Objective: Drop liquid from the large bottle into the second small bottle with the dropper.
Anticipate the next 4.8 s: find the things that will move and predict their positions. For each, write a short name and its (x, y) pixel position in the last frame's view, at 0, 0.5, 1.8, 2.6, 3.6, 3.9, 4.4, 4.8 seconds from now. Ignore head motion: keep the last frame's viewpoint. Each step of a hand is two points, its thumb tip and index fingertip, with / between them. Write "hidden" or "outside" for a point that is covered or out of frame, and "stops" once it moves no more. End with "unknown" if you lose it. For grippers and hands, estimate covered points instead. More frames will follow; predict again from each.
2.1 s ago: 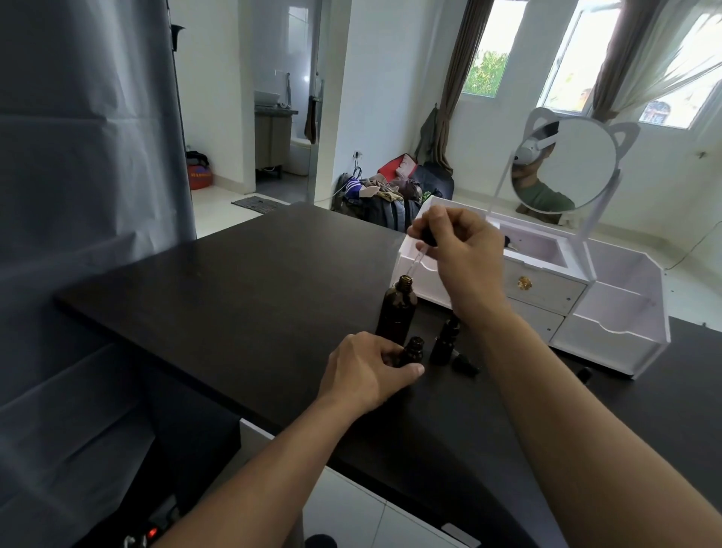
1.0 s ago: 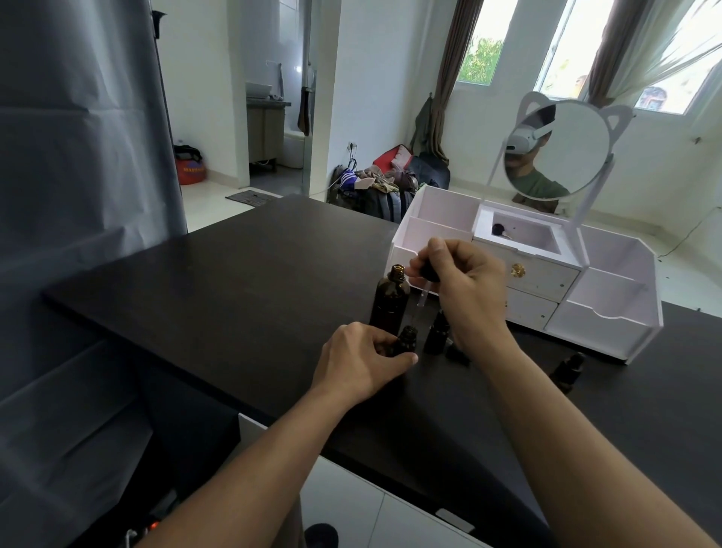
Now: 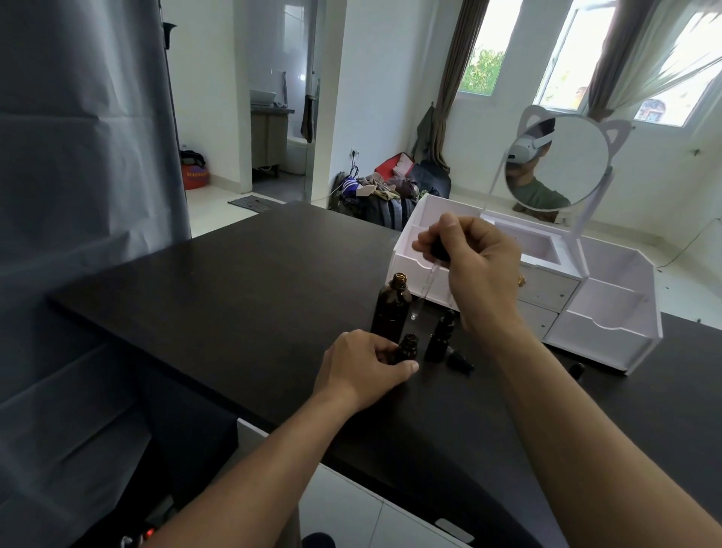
large dropper with black cap: (439, 255) (426, 223) (398, 275) (432, 211) (430, 279) (427, 281) (425, 285) (443, 253)
right hand: (446, 215)/(428, 230) (434, 185)/(416, 196) (404, 242)/(391, 265) (441, 173)/(425, 185) (436, 245)/(421, 254) (432, 247)/(416, 258) (427, 250)/(411, 262) (450, 214)/(433, 224)

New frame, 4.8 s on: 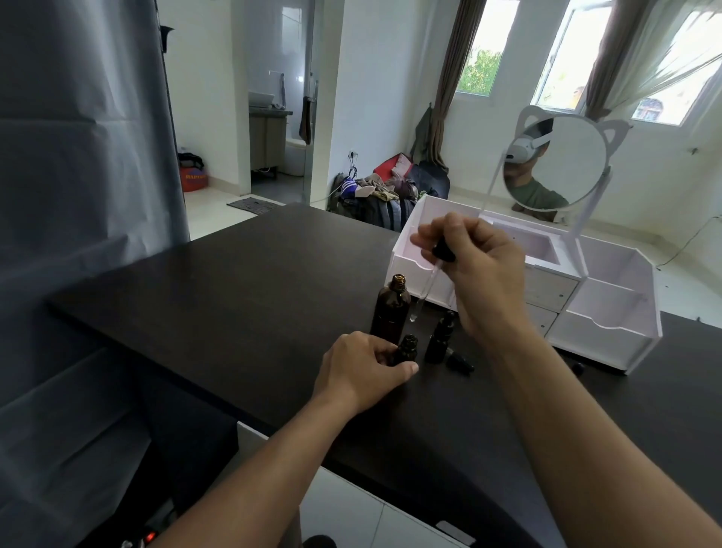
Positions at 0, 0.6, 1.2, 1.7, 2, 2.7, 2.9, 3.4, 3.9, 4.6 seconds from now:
large dropper with black cap: (442, 254) (421, 233) (401, 270) (400, 272) (400, 267) (439, 226) (439, 255) (427, 283) (426, 281) (428, 214)
right hand: (449, 215)/(432, 226) (427, 197)/(412, 204) (407, 240)/(389, 252) (402, 242)/(386, 253) (400, 236)/(386, 244) (441, 187)/(431, 194) (441, 215)/(429, 225) (423, 247)/(413, 256) (425, 247)/(413, 255) (429, 175)/(419, 180)

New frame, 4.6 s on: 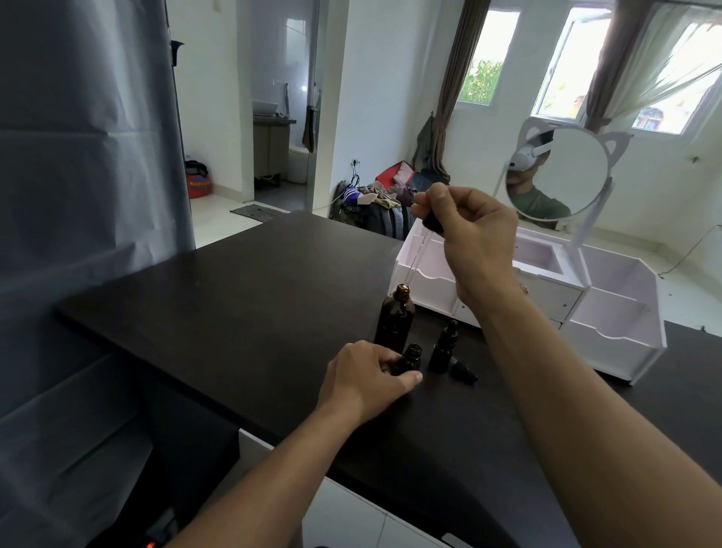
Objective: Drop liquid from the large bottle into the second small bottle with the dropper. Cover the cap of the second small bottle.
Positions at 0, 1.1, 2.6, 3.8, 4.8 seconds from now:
large dropper with black cap: (433, 225) (404, 288) stops
small black dropper cap: (460, 371) (460, 371) (450, 335) (419, 349) (416, 354)
right hand: (434, 187)/(425, 192) (437, 254)/(432, 254) (451, 336)/(437, 320) (407, 348)/(414, 338) (417, 352)/(402, 336)

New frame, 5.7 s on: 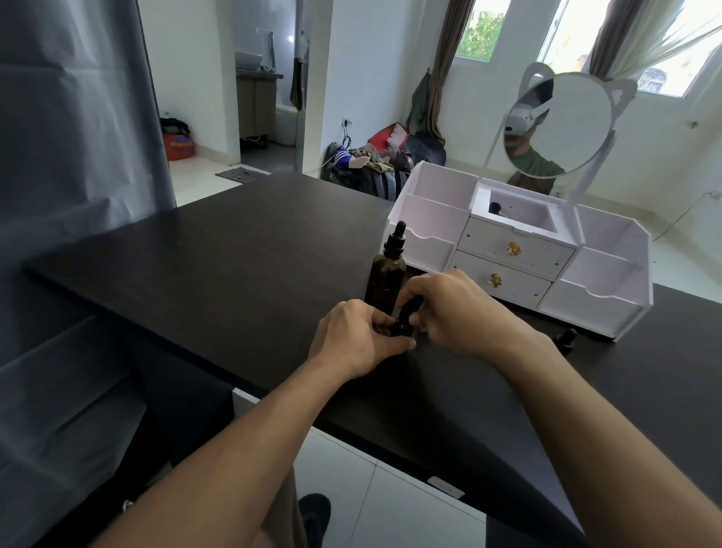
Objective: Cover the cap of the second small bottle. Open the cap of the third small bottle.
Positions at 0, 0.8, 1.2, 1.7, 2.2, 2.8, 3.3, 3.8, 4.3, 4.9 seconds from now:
small dark glass bottle: (398, 330) (398, 333) (405, 331) (406, 334) (458, 344) (480, 335) stops
small black dropper cap: (407, 312) (407, 313) (412, 316) (414, 315) (465, 326) (487, 318) stops
small dark glass bottle: (547, 365) (547, 365) (547, 365) (547, 365) (547, 365) (547, 365) (547, 365) (546, 362) (523, 370) (444, 349)
small black dropper cap: (565, 341) (565, 341) (565, 341) (565, 341) (565, 341) (565, 341) (565, 341) (562, 346) (539, 354) (455, 334)
left hand: (414, 338)/(394, 320) (415, 340)/(397, 321) (420, 338)/(403, 322) (416, 339)/(406, 319) (469, 350)/(449, 330) (493, 340)/(462, 328) (502, 363)/(480, 352) (567, 362)/(533, 326) (541, 372)/(520, 357) (460, 352)/(443, 336)
right hand: (417, 316)/(394, 302) (397, 313)/(416, 306) (426, 337)/(435, 308) (445, 397)/(443, 342) (524, 450)/(499, 382) (577, 393)/(583, 361) (575, 359)/(585, 338) (573, 359)/(586, 337) (570, 365)/(571, 368) (531, 373)/(540, 348)

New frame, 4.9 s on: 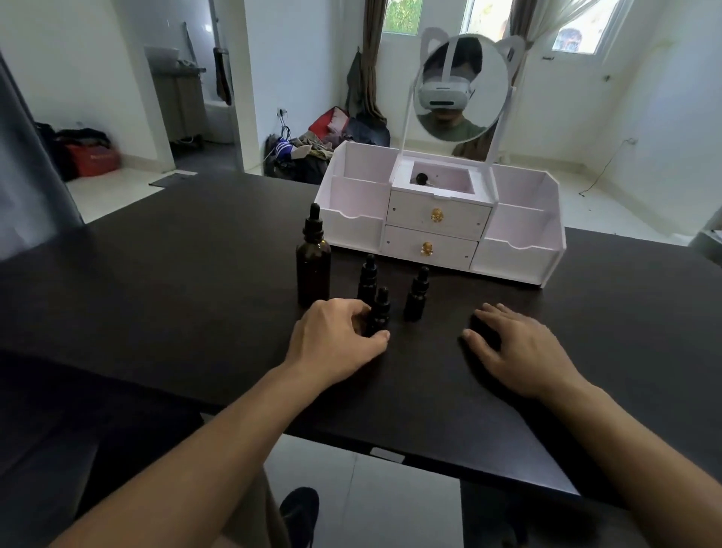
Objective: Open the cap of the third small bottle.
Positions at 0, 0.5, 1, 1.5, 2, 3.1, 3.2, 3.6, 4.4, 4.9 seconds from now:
small dark glass bottle: (376, 324) (336, 314) stops
small black dropper cap: (380, 307) (339, 295) (331, 290) (335, 288) (334, 286) (342, 255) (356, 251) (398, 322) (389, 321) (384, 321)
left hand: (391, 324)/(376, 311) (348, 317)/(336, 310) (348, 319)/(335, 308) (346, 317)/(332, 309) (346, 319)/(331, 308) (345, 316)/(336, 308) (346, 315)/(336, 306) (347, 315)/(338, 311) (347, 316)/(338, 313) (348, 314)/(335, 304)
right hand: (464, 331)/(472, 306) (395, 352)/(393, 351) (323, 285)/(325, 272) (329, 291)/(327, 288) (320, 287)/(329, 287) (346, 259)/(320, 248) (353, 248)/(341, 239) (385, 323)/(392, 317) (378, 331)/(395, 320) (343, 234)/(347, 222)

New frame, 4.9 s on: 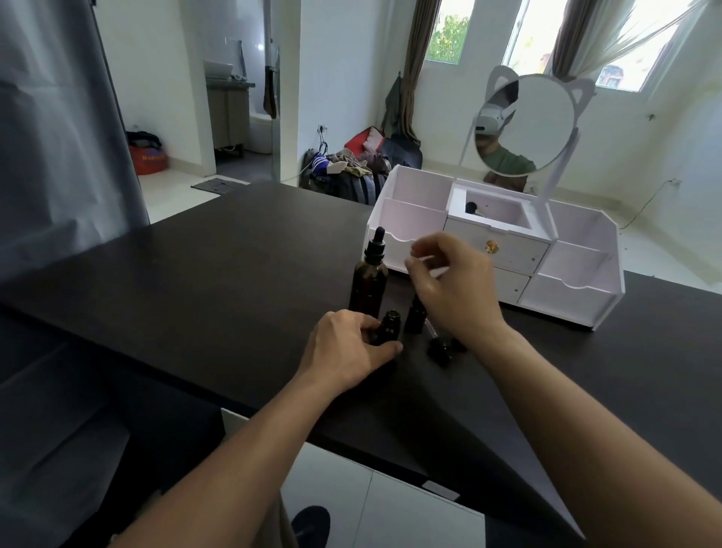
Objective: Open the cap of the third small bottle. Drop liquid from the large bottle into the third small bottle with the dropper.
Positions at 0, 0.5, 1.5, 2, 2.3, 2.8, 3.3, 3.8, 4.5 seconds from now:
large dropper with black cap: (375, 251) (374, 253) (379, 233) (417, 166) (412, 218) (411, 252) (405, 260) (416, 211) (393, 180)
right hand: (407, 259)/(412, 248) (369, 227)/(365, 235) (376, 208)/(369, 218) (421, 133)/(409, 143) (411, 185)/(404, 197) (407, 224)/(399, 231) (404, 231)/(392, 237) (417, 179)/(406, 190) (394, 146)/(384, 157)

